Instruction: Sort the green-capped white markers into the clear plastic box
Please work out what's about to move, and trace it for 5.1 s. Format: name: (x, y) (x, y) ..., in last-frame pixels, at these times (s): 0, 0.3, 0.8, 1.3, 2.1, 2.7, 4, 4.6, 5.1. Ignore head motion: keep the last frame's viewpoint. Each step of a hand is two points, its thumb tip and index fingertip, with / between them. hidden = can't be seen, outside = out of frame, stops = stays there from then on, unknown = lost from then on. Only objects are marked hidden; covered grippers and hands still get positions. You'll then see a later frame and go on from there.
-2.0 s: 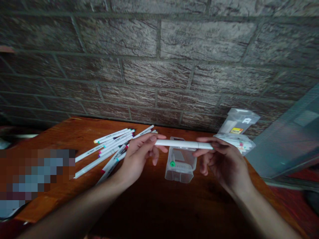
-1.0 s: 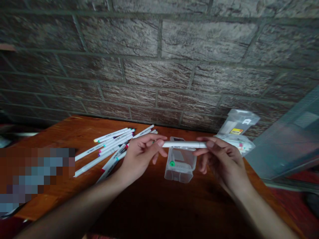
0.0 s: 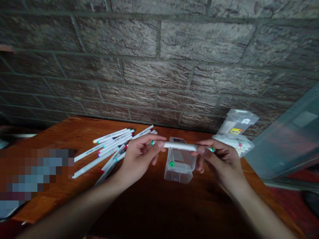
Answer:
left hand: (166, 141)/(167, 140) (162, 136)/(165, 138) (157, 134)/(164, 136) (156, 134)/(163, 136) (167, 142)/(166, 140) (170, 147)/(166, 145) (161, 138)/(165, 139) (157, 134)/(161, 136) (154, 132)/(162, 133)
right hand: (197, 147)/(195, 146) (202, 144)/(196, 143) (206, 141)/(198, 140) (207, 142)/(199, 139) (203, 145)/(197, 142) (193, 151)/(194, 146) (200, 146)/(196, 141) (206, 141)/(198, 139) (207, 141)/(195, 137)

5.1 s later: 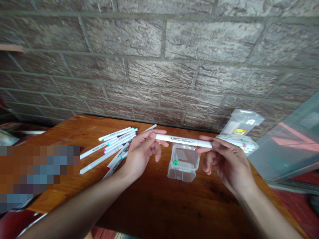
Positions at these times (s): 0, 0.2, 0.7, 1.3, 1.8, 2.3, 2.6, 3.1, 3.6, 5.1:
white marker with green cap: (184, 141) (186, 140) (190, 104) (200, 82) (198, 83) (193, 101) (191, 106) (191, 107) (191, 108) (201, 125)
left hand: (159, 132)/(166, 133) (158, 132)/(167, 134) (159, 89)/(169, 94) (164, 68)/(176, 73) (161, 63)/(177, 69) (170, 74)/(184, 80) (186, 83)/(189, 85) (190, 92)/(191, 87) (192, 96)/(194, 86) (203, 124)/(212, 112)
right hand: (211, 141)/(199, 138) (214, 140)/(204, 135) (220, 103)/(208, 102) (240, 83)/(223, 82) (235, 89)/(223, 84) (203, 119)/(200, 120) (197, 125)/(193, 130) (194, 125)/(194, 130) (192, 127)/(194, 130) (193, 120)/(190, 122)

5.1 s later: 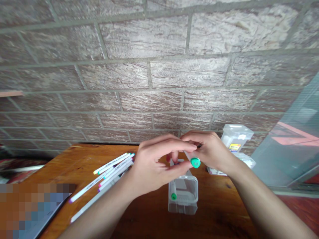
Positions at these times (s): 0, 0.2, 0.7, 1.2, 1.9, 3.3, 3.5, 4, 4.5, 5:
white marker with green cap: (190, 157) (190, 155) (190, 155) (185, 149) (200, 132) (182, 163) (183, 163) (204, 131) (183, 147) (189, 137)
left hand: (190, 161)/(195, 150) (190, 159)/(195, 149) (194, 161)/(198, 152) (188, 154)/(192, 142) (181, 146)/(181, 137) (181, 154)/(180, 164) (183, 153)/(181, 164) (184, 146)/(184, 138) (186, 150)/(183, 141) (179, 142)/(172, 136)
right hand: (184, 148)/(181, 150) (184, 148)/(182, 151) (184, 152)/(185, 158) (181, 152)/(182, 156) (210, 129)/(210, 124) (184, 167)/(179, 161) (184, 164)/(180, 161) (218, 123)/(218, 121) (188, 163)/(185, 160) (212, 140)/(207, 137)

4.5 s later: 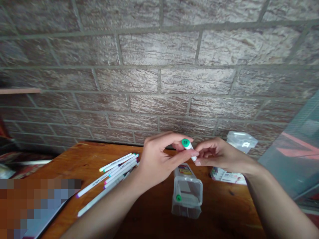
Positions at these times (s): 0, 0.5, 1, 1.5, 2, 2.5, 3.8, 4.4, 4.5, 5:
white marker with green cap: (190, 150) (198, 141) (193, 143) (194, 151) (202, 142) (194, 154) (208, 145) (203, 146) stops
left hand: (194, 152)/(192, 143) (189, 144)/(182, 138) (194, 148)/(187, 139) (186, 150)/(185, 150) (184, 145)/(184, 142) (198, 159)/(194, 153) (188, 153)/(188, 152) (187, 151)/(188, 147) (186, 149)/(187, 144) (180, 140)/(183, 142)
right hand: (194, 165)/(191, 163) (219, 144)/(214, 141) (205, 150)/(201, 147) (205, 160)/(201, 154) (219, 149)/(219, 149) (196, 160)/(196, 161) (226, 145)/(221, 144) (226, 147)/(221, 144) (227, 149)/(222, 144) (228, 154)/(219, 147)

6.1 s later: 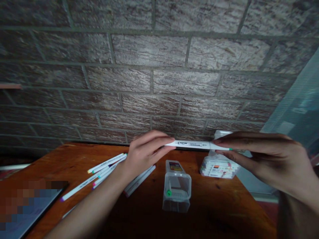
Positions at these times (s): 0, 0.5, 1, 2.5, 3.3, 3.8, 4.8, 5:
white marker with green cap: (198, 145) (213, 164) (210, 207) (175, 192) (174, 190) stops
left hand: (173, 147)/(175, 143) (183, 163)/(187, 157) (176, 165)/(178, 166) (177, 175)/(178, 177) (177, 175)/(178, 178) (180, 173)/(176, 176) (178, 175)/(174, 177) (178, 175)/(173, 177)
right hand: (224, 149)/(214, 146) (245, 171)/(235, 163) (240, 236)/(234, 222) (175, 200)/(171, 191) (179, 200)/(170, 188) (180, 203)/(171, 187) (177, 199)/(170, 190) (176, 198)/(170, 190)

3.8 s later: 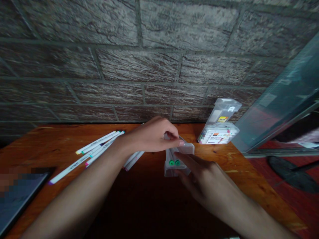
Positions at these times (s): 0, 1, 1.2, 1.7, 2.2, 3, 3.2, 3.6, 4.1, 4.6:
white marker with pink cap: (137, 159) (137, 159) (137, 159) (137, 159) (137, 159) (143, 151) (147, 138) (169, 154) (185, 154) (182, 147)
left hand: (183, 143)/(179, 146) (182, 145)/(176, 148) (181, 145)/(175, 147) (183, 135)/(176, 141) (153, 135)/(155, 138) (146, 148)/(148, 149) (147, 139)/(150, 135) (158, 158)/(169, 148) (162, 152)/(164, 148) (161, 149)/(160, 142)
right hand: (184, 170)/(174, 157) (180, 167)/(172, 160) (180, 167)/(172, 160) (181, 170)/(179, 166) (202, 119)/(199, 135) (191, 134)/(195, 148) (196, 132)/(196, 144) (199, 169)/(202, 145) (202, 149)/(201, 146) (196, 147)/(195, 141)

